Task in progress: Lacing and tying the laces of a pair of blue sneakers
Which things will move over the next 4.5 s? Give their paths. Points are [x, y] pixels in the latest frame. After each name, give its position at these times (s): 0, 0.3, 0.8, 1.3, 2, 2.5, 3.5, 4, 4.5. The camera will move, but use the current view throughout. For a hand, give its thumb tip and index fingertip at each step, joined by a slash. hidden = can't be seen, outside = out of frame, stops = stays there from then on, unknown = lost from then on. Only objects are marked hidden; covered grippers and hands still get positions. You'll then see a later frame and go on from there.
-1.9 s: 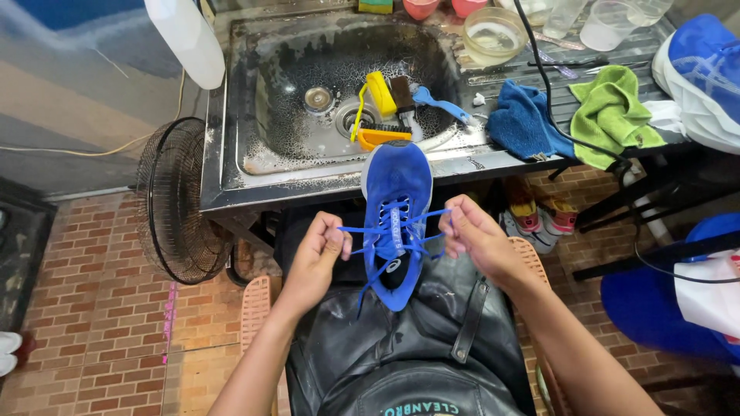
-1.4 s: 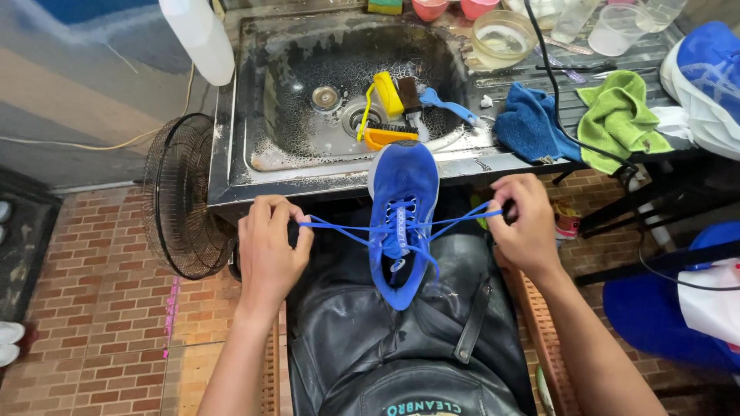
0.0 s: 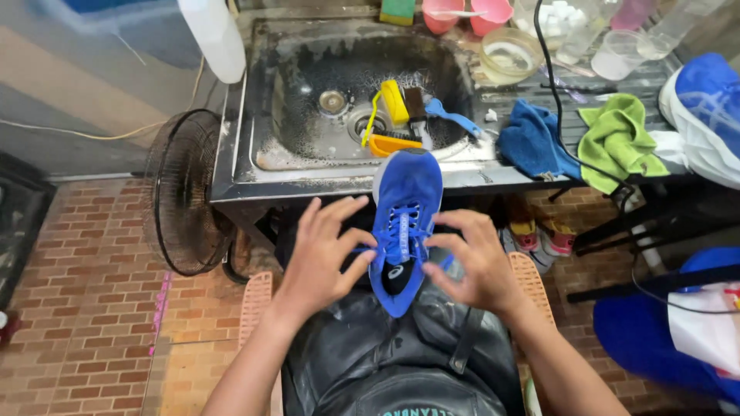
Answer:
left hand: [373, 254]/[372, 243] [352, 232]/[342, 235] [391, 257]/[368, 255] [375, 254]/[367, 230] [389, 243]/[380, 233] [387, 227]/[383, 230] [385, 233]/[379, 235] [389, 240]/[376, 235] [367, 240]/[369, 228]
right hand: [424, 264]/[426, 242] [421, 262]/[423, 247] [411, 255]/[438, 265] [428, 249]/[440, 235] [423, 235]/[425, 231] [431, 216]/[433, 218] [423, 236]/[426, 232] [426, 229]/[428, 228] [437, 236]/[432, 214]

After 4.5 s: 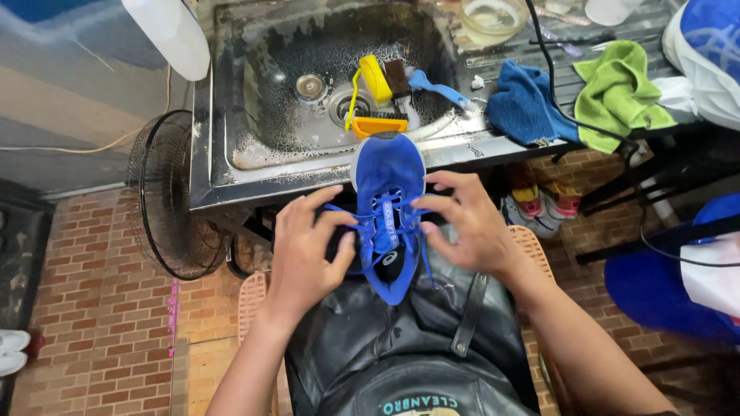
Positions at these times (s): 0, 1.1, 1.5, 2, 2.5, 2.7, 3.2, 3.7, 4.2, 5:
blue shoelace: [387, 215] [388, 221] [390, 212] [423, 208] [393, 218] [394, 217] [385, 208] [394, 207] [395, 205] [388, 201]
left hand: [350, 235]/[349, 223] [356, 227]/[343, 226] [276, 213]/[265, 193] [368, 247]/[368, 224] [374, 241]/[364, 244] [386, 251]/[371, 254] [373, 212]/[365, 214] [377, 195]/[372, 197] [382, 218]/[372, 217] [358, 209]/[355, 209]
right hand: [423, 223]/[415, 201] [415, 215]/[417, 211] [456, 186]/[458, 176] [497, 167]/[490, 180] [414, 213]/[421, 202] [409, 231]/[416, 230] [392, 208]/[395, 204] [404, 207]/[410, 193] [406, 207]/[414, 203] [411, 206]/[411, 199]

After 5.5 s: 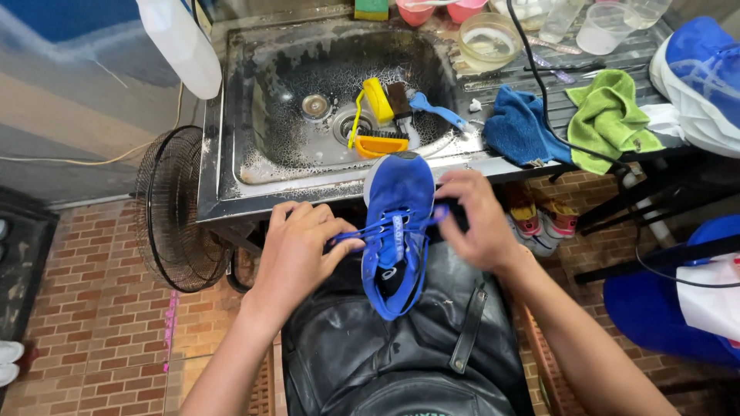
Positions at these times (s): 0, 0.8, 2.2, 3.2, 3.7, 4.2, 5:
blue sneaker with white sole: [398, 229] [399, 227] [379, 233] [356, 237] [356, 240] [369, 231] [374, 230]
blue shoelace: [395, 225] [394, 221] [382, 222] [435, 189] [410, 223] [424, 208] [469, 261]
left hand: [360, 246]/[350, 236] [332, 251]/[309, 257] [228, 225]/[236, 244] [374, 258]/[356, 209] [354, 226]/[351, 219] [359, 215]/[353, 212] [378, 275]/[376, 250]
right hand: [438, 206]/[439, 196] [445, 193]/[443, 197] [540, 208]/[536, 210] [444, 182]/[432, 193] [419, 222]/[425, 216] [449, 186]/[441, 182] [477, 255]/[468, 253]

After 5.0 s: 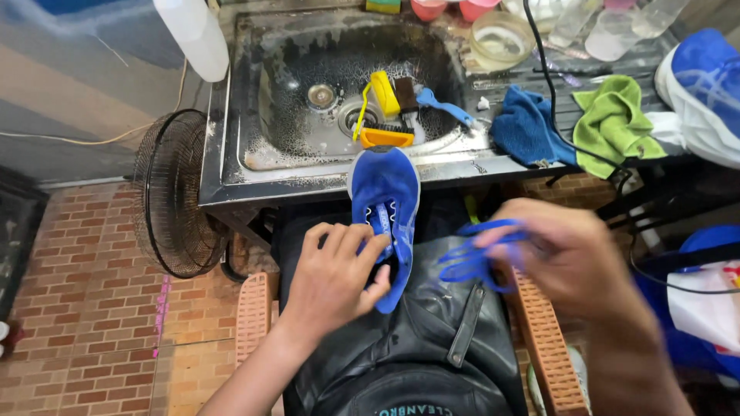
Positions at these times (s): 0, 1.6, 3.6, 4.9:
blue sneaker with white sole: [384, 220] [365, 197] [209, 166] [209, 166]
blue sneaker with white sole: [702, 96] [702, 96] [574, 97] [389, 229]
blue shoelace: [480, 254] [586, 86] hidden [589, 90]
left hand: [385, 265]/[384, 241] [325, 238]/[320, 240] [354, 255]/[359, 253] [394, 266]/[381, 262]
right hand: [489, 249]/[478, 246] [603, 110]/[615, 74] [652, 229]/[682, 193] [417, 262]/[426, 254]

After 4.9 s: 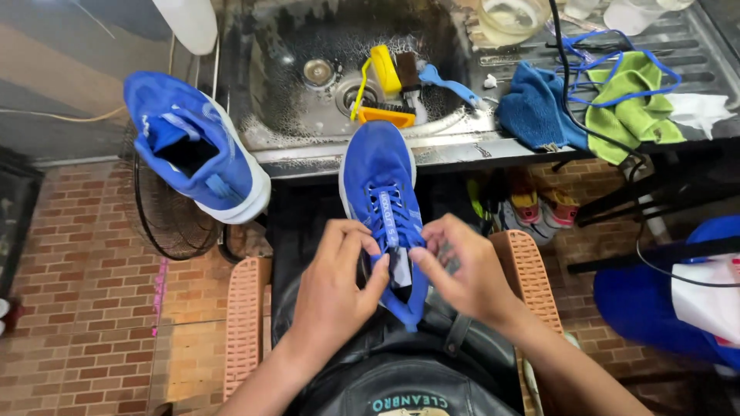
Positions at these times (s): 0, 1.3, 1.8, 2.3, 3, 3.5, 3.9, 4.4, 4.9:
blue sneaker with white sole: [383, 220] [366, 214] [365, 217] [363, 224] [380, 219] [378, 220] [375, 214] [373, 219] [406, 200]
blue shoelace: [390, 220] [384, 229] [383, 238] [403, 250] [396, 239] [389, 238] [388, 232] [384, 231] [398, 223]
left hand: [386, 259]/[373, 255] [389, 255]/[381, 241] [384, 253]/[372, 253] [376, 255]/[378, 256] [384, 258]/[379, 254] [376, 265]/[354, 256] [314, 251]/[307, 250] [363, 276]/[341, 260] [258, 241]/[254, 251]
right hand: [412, 254]/[421, 245] [396, 248]/[397, 242] [404, 251]/[392, 235] [607, 258]/[551, 249] [425, 253]/[431, 246] [449, 227]/[442, 217] [502, 223]/[504, 224] [460, 231]/[460, 209] [432, 237]/[438, 232]

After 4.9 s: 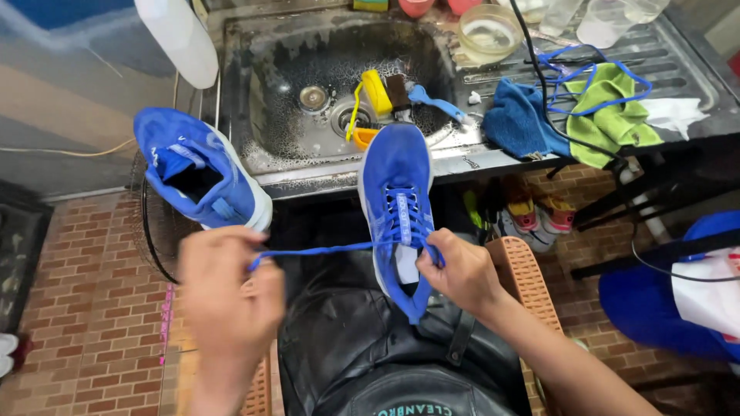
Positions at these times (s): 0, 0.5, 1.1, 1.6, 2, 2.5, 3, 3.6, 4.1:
blue sneaker with white sole: [398, 215] [387, 226] [387, 226] [387, 219] [387, 220] [383, 221] [378, 224] [372, 229] [368, 229]
blue shoelace: [391, 237] [395, 237] [393, 236] [395, 228] [393, 229] [385, 232] [385, 232] [381, 229] [375, 230]
left hand: [260, 261]/[257, 270] [371, 266]/[367, 244] [380, 268]/[378, 251] [385, 242]/[379, 242] [366, 226]/[369, 236] [369, 247]/[362, 238] [366, 257]/[356, 244] [325, 236]/[320, 246] [277, 251]/[272, 253]
right hand: [425, 249]/[431, 244] [428, 251]/[438, 240] [399, 309]/[407, 279] [429, 218]/[428, 226] [406, 252]/[410, 237] [411, 241]/[409, 237] [418, 241]/[418, 228] [465, 194]/[483, 210] [508, 187]/[511, 197]

